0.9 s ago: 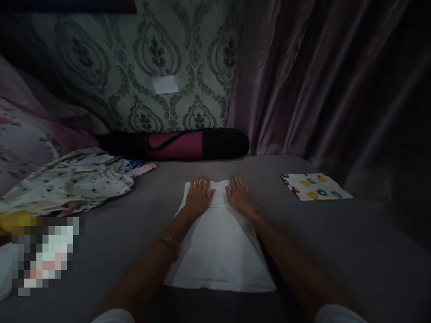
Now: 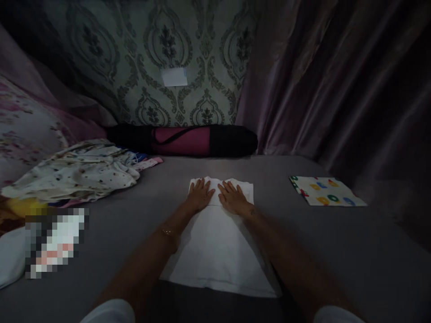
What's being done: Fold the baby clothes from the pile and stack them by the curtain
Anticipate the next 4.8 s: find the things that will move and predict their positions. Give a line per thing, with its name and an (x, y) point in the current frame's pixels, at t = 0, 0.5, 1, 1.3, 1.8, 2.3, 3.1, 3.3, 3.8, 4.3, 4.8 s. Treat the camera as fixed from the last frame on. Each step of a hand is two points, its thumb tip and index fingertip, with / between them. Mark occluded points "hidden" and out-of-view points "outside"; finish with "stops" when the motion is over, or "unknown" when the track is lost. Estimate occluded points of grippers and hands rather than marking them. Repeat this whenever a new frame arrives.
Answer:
white baby shirt: (221, 235) (221, 235) (221, 235) (221, 235) (221, 235) (221, 235) (218, 234) (219, 235) (220, 246) (222, 247) (221, 219)
left hand: (213, 189)/(208, 181) (204, 190)/(200, 182) (207, 194)/(205, 184) (208, 194)/(204, 183) (216, 252)/(219, 226) (214, 303)/(226, 268) (157, 276)/(174, 266) (160, 265)/(175, 258) (159, 278)/(173, 270) (160, 273)/(165, 270) (186, 200)/(186, 199)
right hand: (220, 194)/(219, 185) (208, 197)/(207, 185) (235, 188)/(241, 180) (243, 196)/(247, 187) (240, 251)/(232, 229) (242, 307)/(226, 274) (284, 293)/(258, 275) (279, 286)/(255, 269) (308, 308)/(275, 287) (305, 299)/(282, 284) (265, 204)/(262, 200)

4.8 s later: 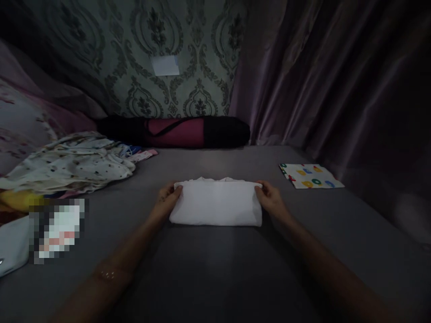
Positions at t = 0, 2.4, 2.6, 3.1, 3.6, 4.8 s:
left hand: (183, 186)/(183, 187) (176, 204)/(173, 208) (199, 196)/(202, 193) (211, 194)/(206, 183) (207, 193)/(196, 183) (186, 202)/(183, 192)
right hand: (256, 187)/(253, 184) (260, 201)/(259, 204) (239, 192)/(234, 186) (214, 196)/(213, 186) (230, 196)/(234, 184) (230, 189)/(233, 179)

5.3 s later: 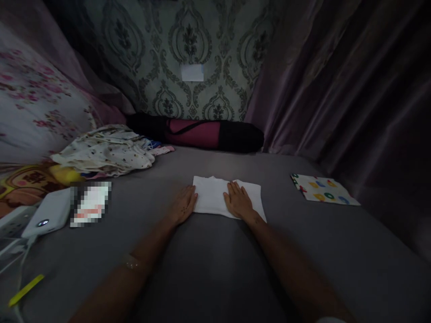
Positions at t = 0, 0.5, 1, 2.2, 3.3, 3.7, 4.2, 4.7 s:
left hand: (196, 195)/(195, 188) (196, 195)/(196, 188) (194, 194)/(196, 187) (186, 188)/(187, 182) (228, 192)/(227, 182) (231, 192)/(226, 183) (231, 192)/(226, 183) (228, 190)/(226, 185)

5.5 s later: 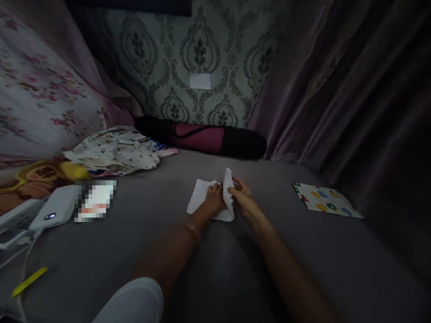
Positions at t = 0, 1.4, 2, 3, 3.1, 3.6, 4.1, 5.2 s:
left hand: (228, 202)/(228, 190) (192, 190)/(192, 199) (194, 198)/(191, 202) unknown
right hand: (228, 189)/(231, 177) (203, 189)/(200, 184) (206, 196)/(209, 187) (194, 190)/(198, 181) (194, 191)/(197, 181) (187, 206)/(188, 194) (205, 206)/(210, 193) (243, 195)/(244, 187)

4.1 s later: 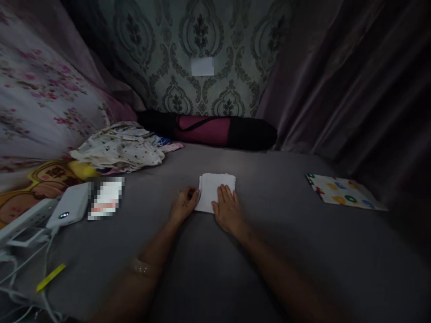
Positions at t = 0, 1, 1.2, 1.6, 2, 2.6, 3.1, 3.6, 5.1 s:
white baby shirt: (216, 193) (220, 192) (216, 179) (224, 180) (229, 187) (237, 193) stops
left hand: (198, 191)/(196, 191) (219, 184)/(213, 183) (218, 169)/(208, 166) (225, 179)/(219, 170) (236, 185)/(232, 177) (233, 170)/(231, 172) (247, 191)/(242, 179) (234, 172)/(230, 167) (225, 188)/(224, 180)
right hand: (214, 202)/(219, 188) (254, 189)/(254, 181) (256, 189)/(256, 181) (254, 190)/(253, 181) (254, 188)/(250, 182) (254, 186)/(250, 183) (261, 184)/(253, 184) stops

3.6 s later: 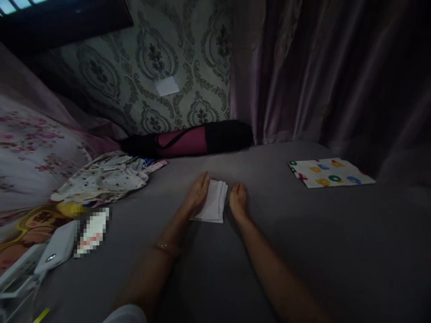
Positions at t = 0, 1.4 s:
left hand: (208, 179)/(207, 174) (200, 197)/(200, 189)

